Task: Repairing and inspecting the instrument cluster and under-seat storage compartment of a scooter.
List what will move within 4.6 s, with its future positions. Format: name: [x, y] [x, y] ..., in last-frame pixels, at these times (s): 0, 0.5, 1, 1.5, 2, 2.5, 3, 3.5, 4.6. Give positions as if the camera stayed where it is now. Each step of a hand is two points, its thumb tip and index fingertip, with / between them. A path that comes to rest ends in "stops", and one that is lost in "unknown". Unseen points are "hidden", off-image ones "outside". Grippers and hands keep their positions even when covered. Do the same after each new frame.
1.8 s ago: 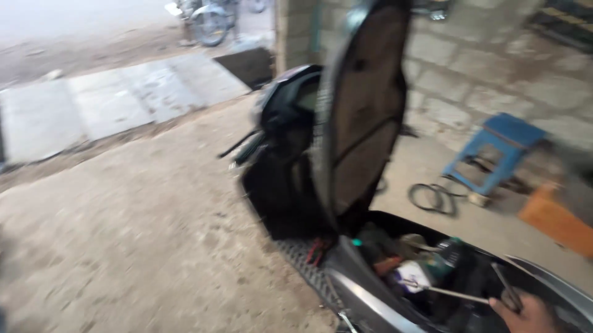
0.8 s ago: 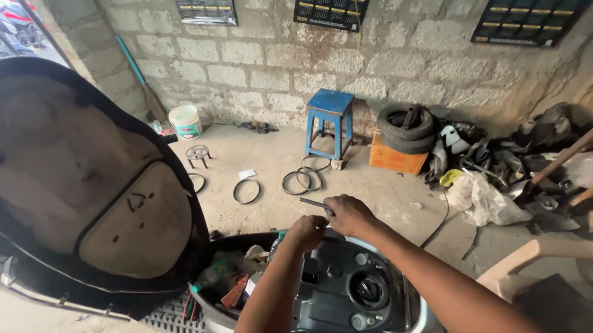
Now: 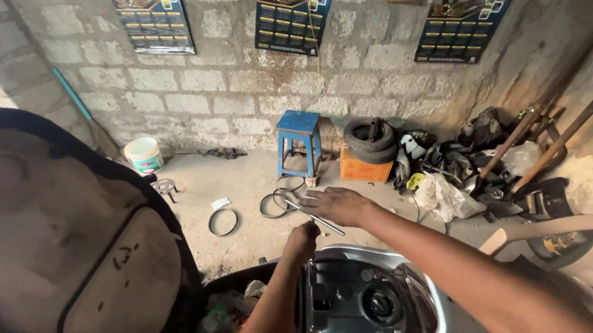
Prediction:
right hand: [326, 211]/[303, 203] [325, 218]/[305, 206] [317, 215]/[320, 211] [313, 212]/[303, 202] [320, 214]/[305, 206] [315, 208]/[295, 199] [322, 210]/[306, 204] [321, 212]/[312, 211] [321, 208]/[314, 208]

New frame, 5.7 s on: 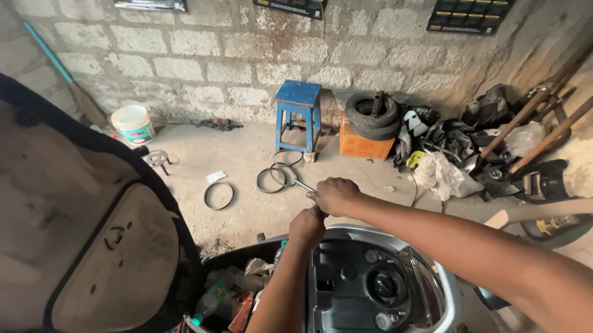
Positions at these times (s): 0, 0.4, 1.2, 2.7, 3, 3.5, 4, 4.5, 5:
metal T-handle socket wrench: [313, 191] [328, 185] [319, 194] [324, 198] [326, 202] [328, 206] [321, 210] [313, 195] [329, 206]
left hand: [322, 211]/[324, 212] [320, 208]/[320, 216] [318, 213]/[323, 212] [321, 210]/[321, 208] [321, 210]/[320, 207] [319, 215]/[323, 213] [319, 215]/[324, 215] [318, 213]/[321, 215] [303, 262]/[294, 250]
right hand: [311, 200]/[328, 201] [314, 193]/[314, 175] [312, 192]/[328, 198] [317, 188]/[332, 198] [330, 200]/[312, 186] [316, 189]/[326, 189] [329, 203]/[335, 194] [317, 201]/[331, 201] [323, 204]/[337, 202]

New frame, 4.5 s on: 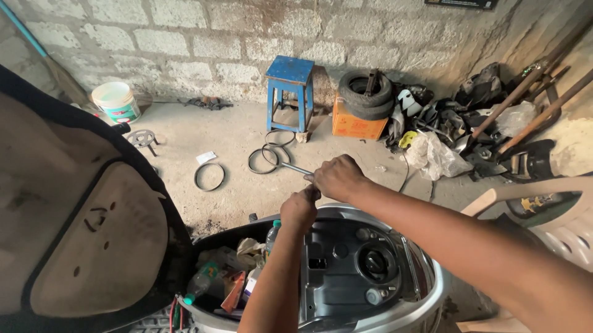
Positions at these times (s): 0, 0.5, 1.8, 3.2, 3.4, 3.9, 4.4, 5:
metal T-handle socket wrench: [307, 174] [323, 185] [329, 192] [313, 197] [309, 195] [225, 278] [230, 283] [246, 292]
clear plastic bottle with green label: [202, 281] [202, 281] [209, 275] [237, 251] stops
left hand: [312, 192]/[315, 194] [297, 241]/[288, 230] [244, 289]/[220, 291] [253, 278]/[250, 261] [243, 285]/[240, 285] [239, 286]/[236, 282] [239, 291]/[237, 281] [230, 283]/[227, 280]
right hand: [311, 180]/[326, 180] [317, 182]/[331, 181] [324, 197]/[341, 196] [311, 199]/[331, 202] [310, 198]/[329, 198] [240, 276]/[245, 280] [231, 287]/[235, 285] [235, 275]/[235, 277]

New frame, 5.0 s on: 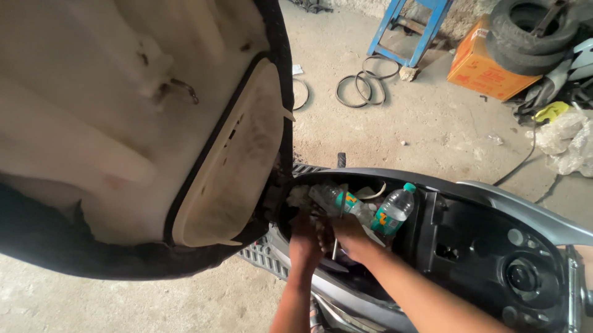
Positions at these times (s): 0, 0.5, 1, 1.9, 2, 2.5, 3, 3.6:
metal T-handle socket wrench: [335, 242] [337, 225] [340, 209] [338, 210] [338, 201] [348, 211] [330, 198] [427, 236]
left hand: [319, 227]/[316, 223] [329, 216]/[326, 214] [330, 216]/[329, 216] [330, 215]/[329, 206] [329, 215]/[329, 206] [343, 220]/[344, 210] [332, 205]/[333, 196] [449, 241]/[442, 238]
right hand: [328, 222]/[325, 223] [343, 215]/[340, 198] [345, 192]/[355, 200] [346, 216]/[344, 209] [346, 215]/[347, 209] [365, 211]/[358, 193] [371, 233]/[366, 207] [429, 284]/[434, 267]

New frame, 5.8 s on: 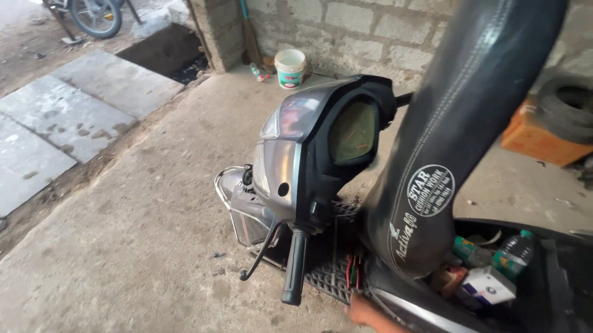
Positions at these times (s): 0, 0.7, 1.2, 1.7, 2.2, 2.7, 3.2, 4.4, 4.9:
black hinged scooter seat: [459, 139] [459, 139] [421, 136] [550, 140] outside outside outside outside outside

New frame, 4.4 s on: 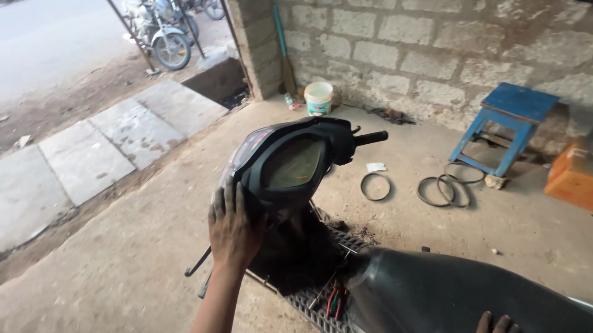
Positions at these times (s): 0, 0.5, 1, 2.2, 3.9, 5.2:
left hand: [266, 216]/[236, 183] [262, 240]/[200, 229] [269, 238]/[224, 247] [269, 239]/[227, 255] [299, 267]/[287, 250] [422, 326]/[415, 311]

